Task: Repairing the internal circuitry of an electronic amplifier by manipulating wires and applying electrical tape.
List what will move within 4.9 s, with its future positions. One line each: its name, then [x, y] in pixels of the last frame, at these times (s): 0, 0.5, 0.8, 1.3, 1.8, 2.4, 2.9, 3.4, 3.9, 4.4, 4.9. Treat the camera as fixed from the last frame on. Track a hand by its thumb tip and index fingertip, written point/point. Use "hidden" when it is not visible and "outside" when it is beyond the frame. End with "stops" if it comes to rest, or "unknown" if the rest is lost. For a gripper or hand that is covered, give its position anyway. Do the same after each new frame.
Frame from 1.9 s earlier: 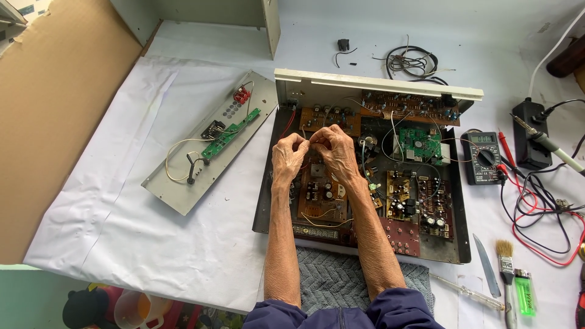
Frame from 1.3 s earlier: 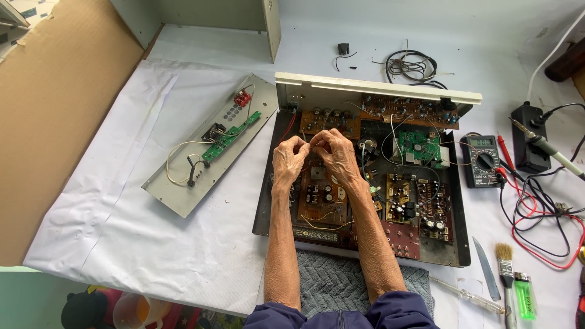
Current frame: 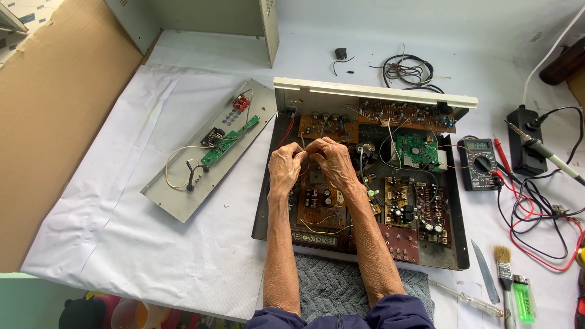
black digital multimeter: [479, 164] [479, 164] [479, 164] [479, 164] [479, 164] [479, 164] [479, 164] [479, 164] [481, 155] [517, 181] [511, 196]
pair of thin cream wires: [305, 149] [306, 148] [305, 148] [306, 148] [305, 147] [306, 150] [325, 153] [318, 151] stops
right hand: [310, 154]/[307, 152] [310, 155]/[308, 153] [310, 155]/[308, 152] [310, 155]/[310, 152] [313, 154]/[310, 151] [312, 155]/[310, 153] [322, 146]/[326, 141] [524, 169]/[522, 167] [463, 171]/[500, 151] [492, 188]/[526, 175] [470, 159]/[476, 150]

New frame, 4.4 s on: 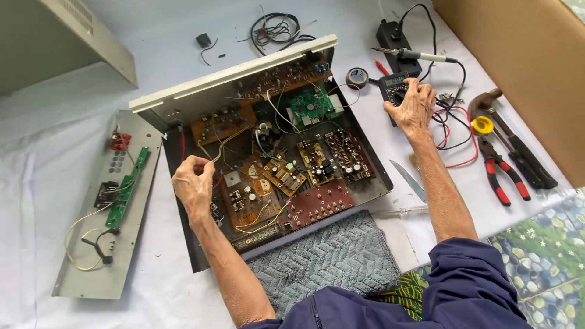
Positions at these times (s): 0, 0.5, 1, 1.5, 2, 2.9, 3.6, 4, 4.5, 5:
black digital multimeter: [396, 93] [389, 110] stops
roll of black electrical tape: [356, 78] [356, 77] [372, 73] [216, 138] [195, 164] [203, 155] [207, 154] [207, 158] [211, 152] [208, 153]
pair of thin cream wires: [219, 154] [220, 156] [217, 163] [191, 170] hidden hidden hidden hidden hidden hidden
left hand: [213, 166]/[211, 167] [213, 166]/[211, 167] [207, 173]/[208, 173] [185, 159]/[185, 155] [196, 167]/[181, 146] [197, 150]/[199, 151] [202, 152]/[195, 139] [204, 151]/[201, 147] [209, 147]/[212, 151] [203, 145]/[203, 146]
right hand: [387, 105]/[406, 82] [361, 89]/[361, 78] [361, 70]/[365, 67] [232, 138]/[231, 136] [204, 159]/[205, 163] [211, 175]/[210, 168] [212, 166]/[214, 165] [209, 176]/[212, 168] [211, 172]/[210, 163] [212, 181]/[210, 166]

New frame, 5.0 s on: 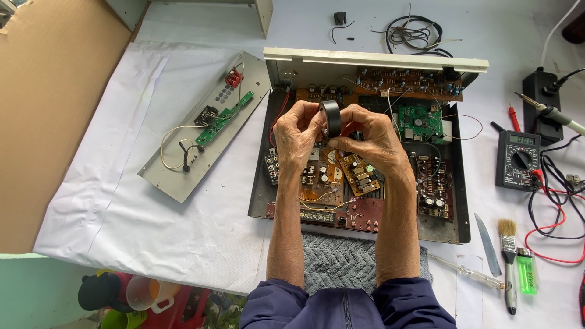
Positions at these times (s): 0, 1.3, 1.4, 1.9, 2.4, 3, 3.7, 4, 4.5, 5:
roll of black electrical tape: [330, 119] [329, 118] [329, 117] [334, 110] [357, 123] [364, 111] [360, 113] [353, 104] [337, 106] [324, 104]
left hand: [326, 110]/[324, 111] [325, 108]/[326, 99] [323, 106]/[325, 96] [323, 110]/[316, 100] [346, 121]/[347, 117] [357, 121]/[362, 112] [353, 126]/[358, 118] [347, 115]/[350, 108] [340, 115]/[338, 111] [336, 116]/[333, 114]
right hand: [324, 145]/[328, 131] [328, 134]/[329, 130] [327, 134]/[327, 129] [333, 127]/[342, 106] [356, 108]/[349, 98] [367, 98]/[360, 81] [362, 98]/[358, 82] [372, 97]/[364, 79] [350, 107]/[351, 102] [342, 107]/[341, 106]

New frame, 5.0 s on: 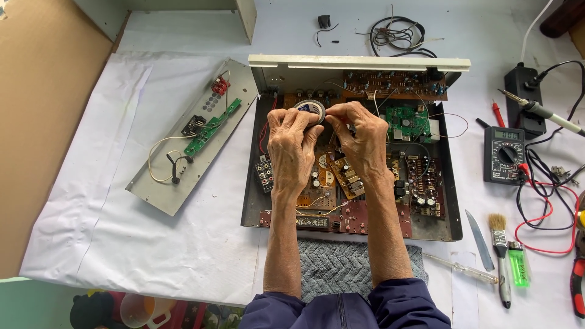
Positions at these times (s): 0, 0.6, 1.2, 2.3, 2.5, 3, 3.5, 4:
roll of black electrical tape: [310, 112] [316, 109] [314, 106] [325, 108] [324, 109] [316, 106] [322, 106] [316, 107]
left hand: [322, 124]/[319, 122] [328, 121]/[325, 119] stops
right hand: [328, 115]/[326, 113] [340, 110]/[337, 110] [334, 109]/[333, 106] [343, 107]/[342, 107] [340, 108]/[340, 108] [336, 111]/[335, 113] [345, 111]/[344, 109] [334, 108]/[334, 109]

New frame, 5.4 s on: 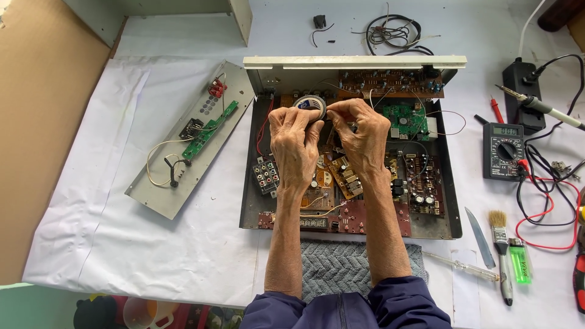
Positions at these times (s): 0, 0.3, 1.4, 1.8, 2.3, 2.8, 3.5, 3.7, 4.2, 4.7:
roll of black electrical tape: [310, 107] [311, 103] [331, 113] [312, 106] [306, 103] [311, 103] [330, 115] [327, 118] [325, 118] [315, 106]
left hand: [322, 120]/[320, 116] [325, 119]/[324, 116] [323, 122]/[326, 114] [320, 117]/[317, 110] [319, 121]/[319, 110] [323, 122]/[324, 113] [323, 125]/[327, 117] [321, 127]/[327, 120] [322, 129]/[329, 127] [315, 123]/[316, 113]
right hand: [329, 110]/[328, 110] [333, 111]/[333, 113] [342, 106]/[345, 88] [326, 112]/[328, 104] [326, 109]/[326, 106] [334, 112]/[335, 112] [339, 106]/[333, 97] [336, 110]/[332, 101] [330, 116]/[327, 105] [332, 108]/[332, 104]

